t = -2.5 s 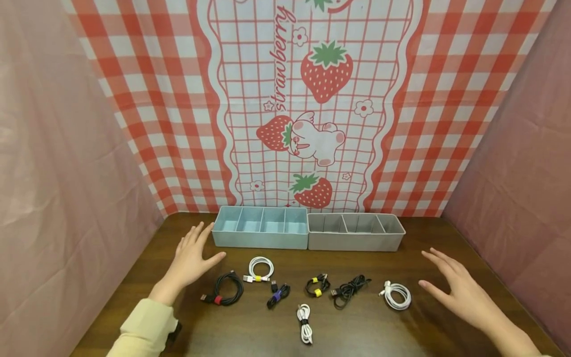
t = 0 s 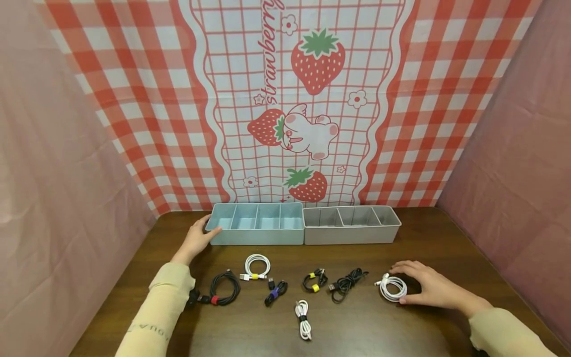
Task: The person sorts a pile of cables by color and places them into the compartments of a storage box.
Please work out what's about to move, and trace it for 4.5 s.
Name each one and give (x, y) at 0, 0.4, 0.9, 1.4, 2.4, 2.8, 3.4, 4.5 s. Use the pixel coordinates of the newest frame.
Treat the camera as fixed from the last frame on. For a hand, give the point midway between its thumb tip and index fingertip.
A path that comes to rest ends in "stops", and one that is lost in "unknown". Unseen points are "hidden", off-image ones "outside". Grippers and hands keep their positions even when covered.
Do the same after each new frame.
white coiled cable: (393, 288) (392, 288) (388, 286) (382, 284) (392, 274) (397, 262) (398, 237) (394, 205)
right hand: (397, 285) (396, 286) (396, 285) (395, 280) (399, 265) (404, 254) (407, 230) (404, 199)

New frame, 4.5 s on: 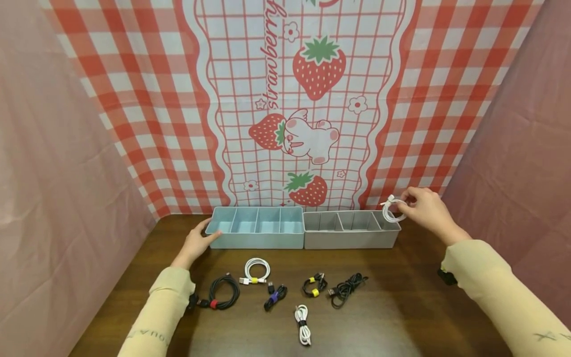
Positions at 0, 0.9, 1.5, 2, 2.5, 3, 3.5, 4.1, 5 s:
white coiled cable: (393, 209) (391, 214) (389, 219) (384, 220) (382, 220) stops
right hand: (404, 204) (401, 207) (398, 212) (393, 215) (390, 218) (388, 220) (388, 219) (391, 209) (389, 199)

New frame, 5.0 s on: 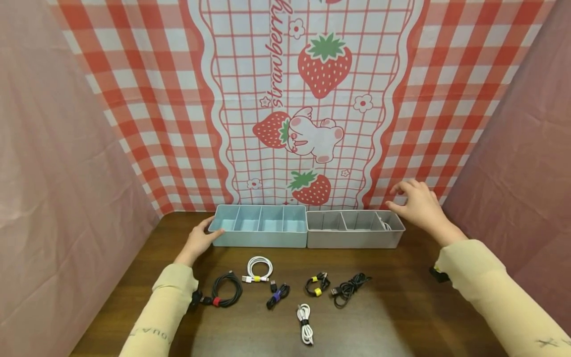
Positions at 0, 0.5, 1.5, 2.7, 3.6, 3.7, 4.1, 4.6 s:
white bundled cable with black strap: (305, 323) (305, 323) (305, 323) (305, 323) (306, 321) (306, 320) (309, 317) (309, 312)
right hand: (394, 200) (388, 206) (352, 247) (315, 316) (314, 328) (314, 327) (321, 322) (326, 313)

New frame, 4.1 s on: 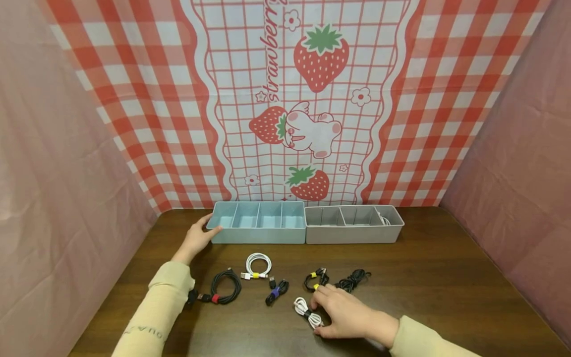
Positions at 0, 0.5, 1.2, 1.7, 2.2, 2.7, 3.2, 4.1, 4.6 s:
white bundled cable with black strap: (308, 313) (309, 308) (309, 310) (309, 308) (316, 304) (325, 294) (332, 277) (347, 244) (352, 231)
right hand: (319, 318) (325, 310) (324, 305) (321, 305) (324, 298) (332, 290) (338, 272) (354, 242) (358, 230)

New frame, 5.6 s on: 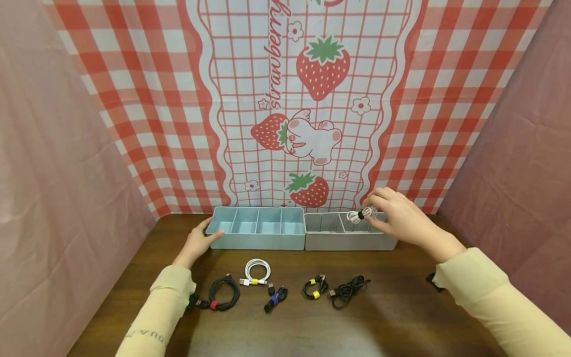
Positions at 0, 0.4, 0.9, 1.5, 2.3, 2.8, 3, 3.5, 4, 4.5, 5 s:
white bundled cable with black strap: (360, 215) (360, 211) (359, 210) (361, 209) (364, 214) (364, 218) (365, 219) (368, 222) (373, 223) (372, 222) (374, 230)

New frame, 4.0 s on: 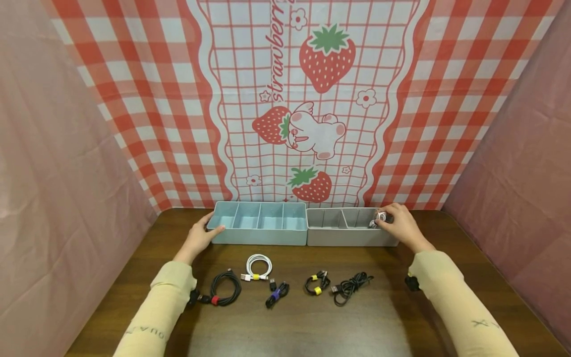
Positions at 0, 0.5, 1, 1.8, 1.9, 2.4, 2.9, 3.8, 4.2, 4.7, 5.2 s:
right hand: (381, 217) (378, 218) (379, 216) (380, 206) (379, 205) (377, 200) (373, 195) (350, 194) (338, 199) (324, 208) (311, 218)

